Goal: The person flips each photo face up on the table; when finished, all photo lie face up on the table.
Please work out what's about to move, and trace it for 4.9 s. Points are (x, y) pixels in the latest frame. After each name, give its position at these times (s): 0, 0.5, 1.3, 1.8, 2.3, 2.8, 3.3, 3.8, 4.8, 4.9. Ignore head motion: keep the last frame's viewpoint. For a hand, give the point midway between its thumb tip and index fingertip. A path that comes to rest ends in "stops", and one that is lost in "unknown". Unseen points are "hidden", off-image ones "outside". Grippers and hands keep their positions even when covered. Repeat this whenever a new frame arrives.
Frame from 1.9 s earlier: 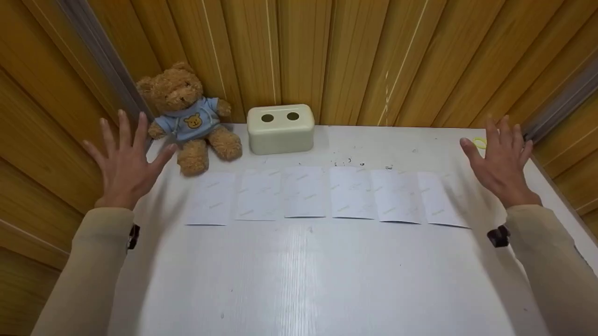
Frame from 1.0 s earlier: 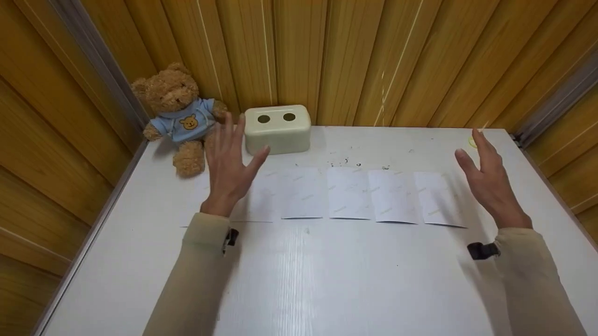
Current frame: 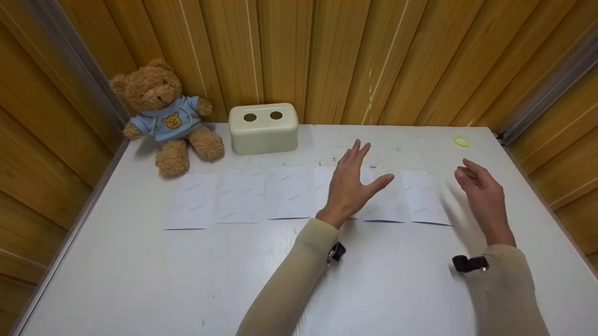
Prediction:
left hand: (385, 162) (418, 181) (422, 198) (420, 200) (416, 199) (414, 197) (418, 201) (418, 201) (420, 205) (421, 206)
right hand: (468, 169) (464, 178) (453, 188) (449, 192) (446, 196) (446, 200) (448, 198) (457, 196) (465, 190) (464, 189)

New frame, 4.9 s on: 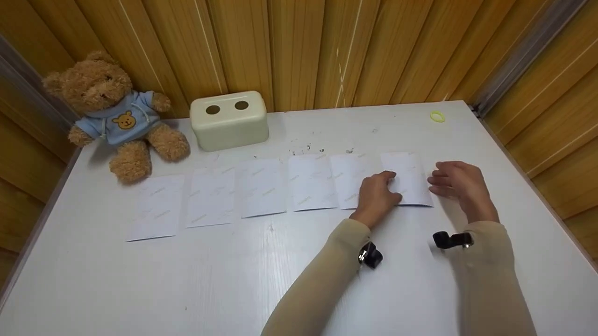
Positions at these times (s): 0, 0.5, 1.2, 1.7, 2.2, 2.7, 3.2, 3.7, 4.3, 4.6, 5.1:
red and orange photo: (406, 178) (406, 178) (408, 179) (408, 171) (410, 161) (411, 166) (406, 169) (407, 168) (409, 163) (407, 161) (408, 158)
left hand: (401, 188) (407, 193) (407, 191) (412, 190) (412, 187) (411, 176) (406, 171) (407, 167) (399, 169) (394, 166) (391, 163)
right hand: (443, 167) (439, 169) (432, 171) (432, 169) (436, 156) (428, 158) (413, 166) (410, 166) (425, 158) (430, 157) (430, 156)

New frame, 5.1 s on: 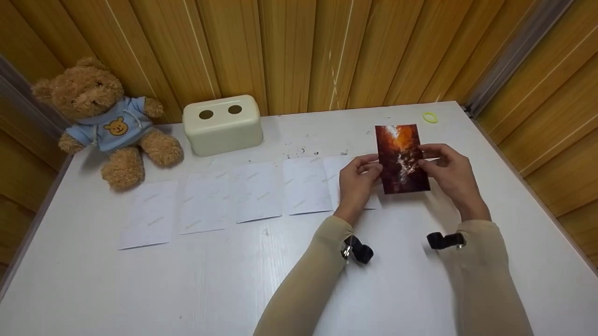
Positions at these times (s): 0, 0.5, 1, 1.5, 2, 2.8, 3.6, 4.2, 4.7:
red and orange photo: (402, 160) (403, 161) (406, 164) (408, 170) (412, 172) stops
left hand: (386, 165) (389, 167) (394, 176) (401, 182) (404, 183) (407, 182) (383, 171) (354, 167) (345, 174)
right hand: (424, 157) (427, 158) (430, 162) (432, 170) (434, 171) (436, 168) (401, 163) (375, 167) (369, 174)

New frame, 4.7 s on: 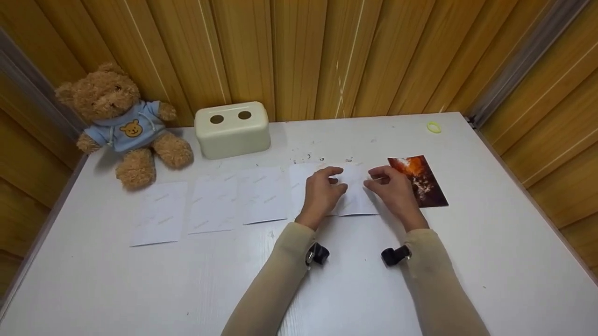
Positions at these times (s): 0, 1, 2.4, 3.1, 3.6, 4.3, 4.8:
family portrait photo: (353, 189) (359, 187) (362, 187) (363, 186) (363, 185) (366, 183) (369, 173)
left hand: (349, 180) (349, 186) (358, 200) (363, 204) (364, 201) (364, 201) (372, 197)
right hand: (373, 180) (378, 184) (381, 184) (382, 183) (383, 181) (386, 177) (386, 167)

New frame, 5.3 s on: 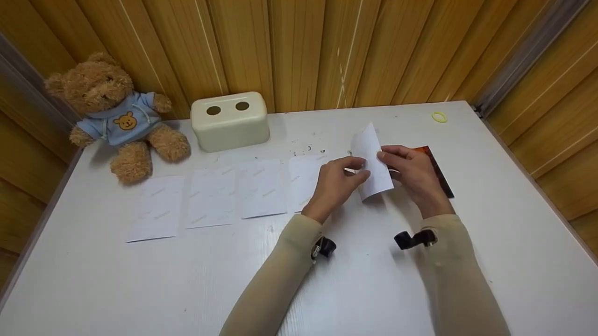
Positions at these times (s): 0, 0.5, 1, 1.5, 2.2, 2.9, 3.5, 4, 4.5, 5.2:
family portrait photo: (372, 161) (369, 162) (369, 161) (368, 164) (368, 155) (367, 151) (366, 151) (366, 159) (365, 167) (367, 174)
left hand: (372, 170) (371, 165) (373, 164) (374, 162) (364, 163) (352, 160) (350, 159) (349, 165) (351, 173) (355, 179)
right hand: (383, 154) (375, 155) (375, 156) (373, 157) (373, 156) (390, 151) (391, 151) (391, 158) (390, 164) (391, 171)

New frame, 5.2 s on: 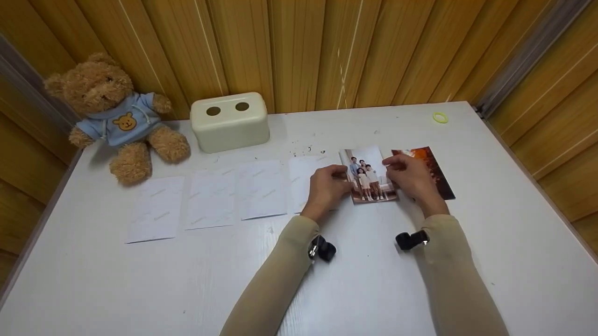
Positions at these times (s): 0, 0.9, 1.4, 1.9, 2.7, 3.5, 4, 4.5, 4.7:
left hand: (355, 180) (357, 183) (358, 183) (357, 179) (329, 166) (299, 172) (301, 179) (305, 188) (309, 195)
right hand: (391, 172) (391, 175) (390, 176) (392, 170) (363, 169) (335, 180) stops

